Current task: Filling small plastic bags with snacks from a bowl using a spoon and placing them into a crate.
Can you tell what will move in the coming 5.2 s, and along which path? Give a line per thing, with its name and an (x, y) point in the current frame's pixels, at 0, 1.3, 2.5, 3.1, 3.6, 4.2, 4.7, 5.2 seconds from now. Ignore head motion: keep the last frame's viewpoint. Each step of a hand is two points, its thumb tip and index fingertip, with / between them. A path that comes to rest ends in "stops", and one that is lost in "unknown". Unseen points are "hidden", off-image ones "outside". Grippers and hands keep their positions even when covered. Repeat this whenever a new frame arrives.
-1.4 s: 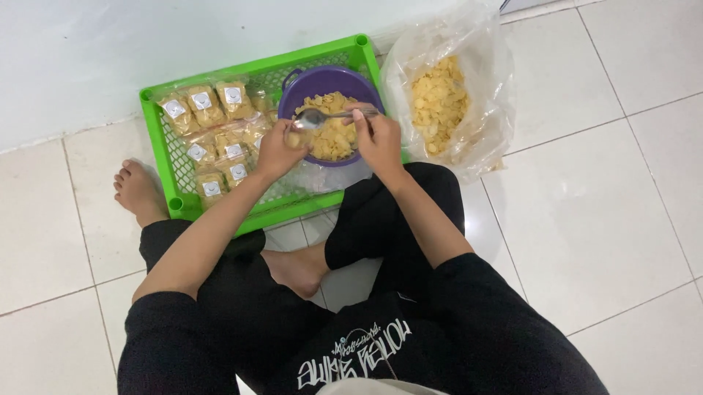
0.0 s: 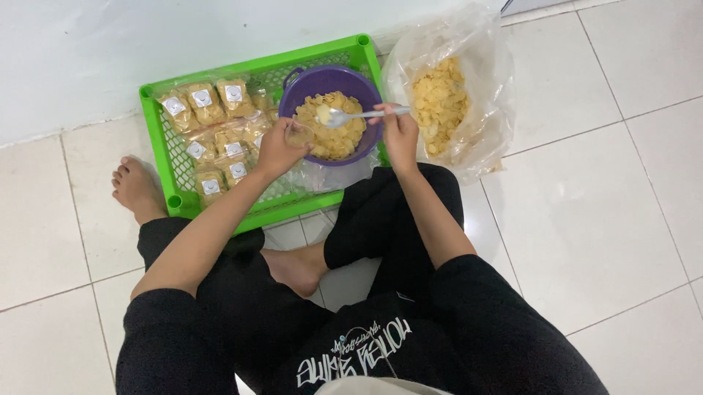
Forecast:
metal spoon: (362, 114) (364, 133) (362, 134) (357, 141) (336, 114) (365, 136) (367, 135) (377, 141)
small clear zip bag of chips: (299, 135) (300, 134) (300, 133) (299, 134) (300, 133) (298, 135) (297, 132) (322, 156)
left hand: (311, 148)/(300, 129) (312, 146)/(301, 128) (314, 145)/(301, 125) (312, 145)/(301, 126) (315, 146)/(301, 127) (312, 146)/(302, 127) (310, 142)/(303, 124) (320, 153)/(336, 118)
right hand: (389, 108)/(373, 108) (386, 121)/(373, 125) (372, 124)/(374, 139) (379, 121)/(371, 137) (358, 103)/(352, 123) (371, 124)/(373, 143) (377, 129)/(374, 128) (319, 181)/(322, 143)

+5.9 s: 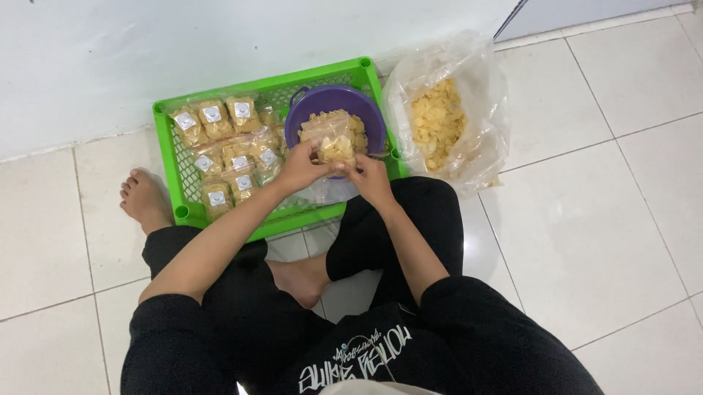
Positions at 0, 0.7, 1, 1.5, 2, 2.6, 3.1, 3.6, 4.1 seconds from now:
small clear zip bag of chips: (333, 146) (335, 146) (340, 144) (331, 151) (299, 187) (294, 194) stops
left hand: (346, 169)/(336, 147) (331, 158)/(324, 155) (342, 158)/(335, 154) (328, 158)/(328, 156) (295, 210)/(288, 171) (277, 226)/(275, 189) (277, 215)/(276, 184) (281, 211)/(281, 181) (284, 207)/(283, 178)
right hand: (340, 164)/(354, 175) (341, 164)/(345, 164) (337, 159)/(347, 150) (332, 163)/(342, 140) (305, 180)/(301, 176) (299, 190)/(301, 191) (296, 190)/(299, 189) (300, 195)/(303, 193) (304, 196)/(304, 195)

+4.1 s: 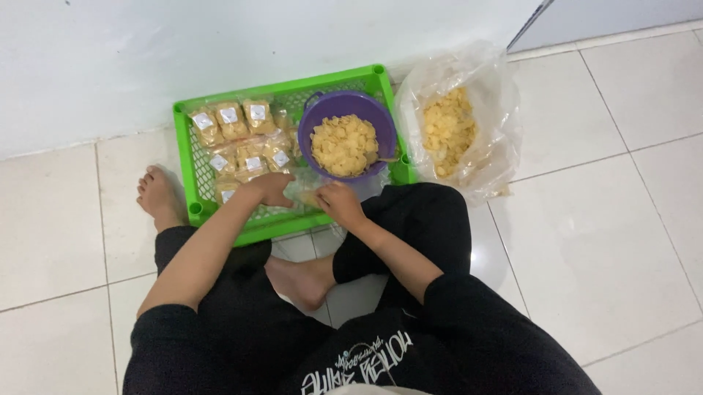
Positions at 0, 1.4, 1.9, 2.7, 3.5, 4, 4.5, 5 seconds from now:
small clear zip bag of chips: (308, 195) (335, 161) (341, 179) (331, 174) (315, 158) (310, 147) (308, 149) (304, 144)
left hand: (295, 207)/(295, 179) (344, 179)/(339, 156) (357, 185)/(360, 180) (351, 190)/(347, 168) (333, 166)/(323, 151) (327, 146)/(319, 138) (326, 150)/(316, 142) (325, 151)/(312, 139)
right hand: (316, 197)/(316, 196) (354, 147)/(329, 142) (349, 152)/(349, 148) (349, 160)/(340, 155) (395, 170)/(398, 173) (380, 180)/(381, 177) (370, 179)/(372, 174) (384, 145)/(387, 146)

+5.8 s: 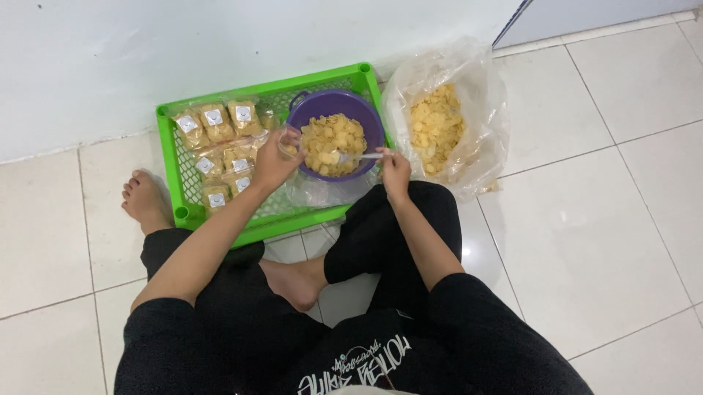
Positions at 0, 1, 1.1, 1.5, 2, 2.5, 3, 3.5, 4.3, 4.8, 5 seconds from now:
metal spoon: (364, 157) (348, 130) (363, 135) (359, 163) (357, 136) (363, 159) (351, 164) (358, 144) (353, 164) (350, 161) (351, 148)
small clear zip bag of chips: (289, 145) (301, 150) (296, 150) (290, 147) (301, 152) (295, 149) (295, 148) (297, 151) stops
left hand: (310, 152)/(296, 136) (316, 164)/(305, 145) (311, 160)/(300, 139) (307, 154)/(292, 139) (316, 166)/(305, 149) (310, 162)/(298, 142) (310, 160)/(300, 143) (310, 164)/(300, 147) stops
right hand: (387, 151)/(377, 151) (383, 130)/(370, 126) (386, 129)/(379, 129) (385, 151)/(374, 154) (395, 131)/(380, 130) (376, 146)/(372, 151) (369, 157)/(360, 158) (396, 143)/(383, 140) (373, 153)/(367, 158) (379, 158)/(368, 156) (389, 147)/(377, 143)

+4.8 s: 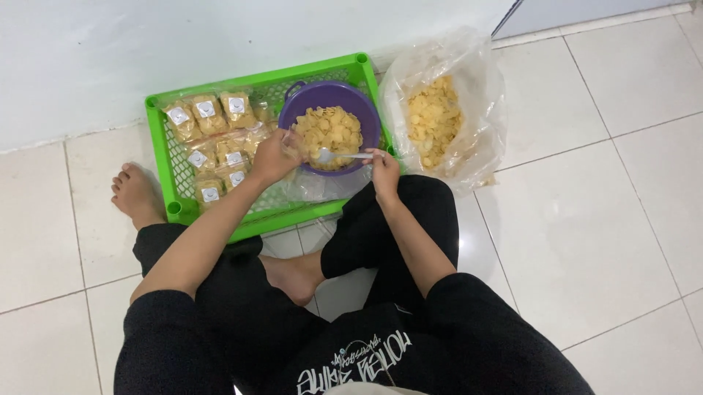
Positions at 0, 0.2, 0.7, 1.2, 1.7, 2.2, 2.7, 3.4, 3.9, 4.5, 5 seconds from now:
metal spoon: (349, 156) (352, 143) (356, 156) (355, 155) (340, 131) (363, 147) stops
small clear zip bag of chips: (292, 147) (293, 148) (292, 149) (293, 148) (301, 149) (314, 158) (321, 165) (313, 168) (326, 151) (324, 143) (314, 155)
left hand: (308, 157)/(295, 141) (307, 159)/(297, 142) (308, 160)/(296, 143) (310, 159)/(299, 141) (313, 162)/(304, 142) (313, 154)/(322, 138) (331, 174)/(328, 156) (322, 176)/(320, 151) (330, 172)/(316, 162) (330, 158)/(317, 136) (312, 171)/(306, 143)
right hand: (378, 152)/(367, 150) (389, 141)/(377, 138) (369, 143)/(367, 147) (385, 149)/(374, 147) (374, 130)/(362, 126) (359, 158)/(377, 130) (325, 184)/(329, 177) (311, 194)/(320, 167) (323, 172)/(325, 157) (328, 154)/(337, 132) (314, 165)/(322, 148)

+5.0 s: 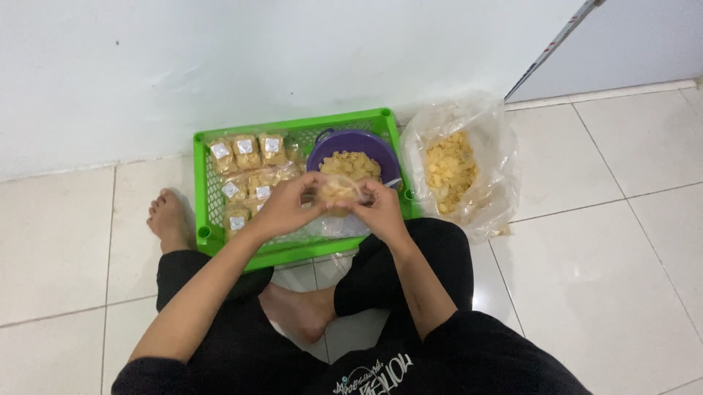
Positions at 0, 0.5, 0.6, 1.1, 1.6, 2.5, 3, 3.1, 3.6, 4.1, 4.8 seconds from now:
small clear zip bag of chips: (337, 193) (340, 199) (339, 199) (336, 213) (295, 194) (386, 161) (390, 121) (390, 126) (376, 141) (367, 164) (355, 171)
left hand: (335, 207)/(332, 182) (341, 207)/(333, 190) (338, 209)/(333, 192) (333, 217)/(329, 203) (300, 198)/(290, 185) (390, 163)/(387, 146) (388, 118)/(394, 110) (383, 127)/(386, 109) (381, 138)/(370, 120) (368, 163)/(364, 147) (374, 187)/(352, 157)
right hand: (337, 202)/(345, 188) (341, 207)/(346, 198) (341, 206)/(346, 203) (346, 222)/(350, 193) (483, 298)/(489, 286) (415, 196)/(401, 163) (463, 158)/(467, 121) (451, 161)/(451, 122) (448, 153)/(452, 132) (385, 167)/(389, 139) (356, 165)/(355, 162)

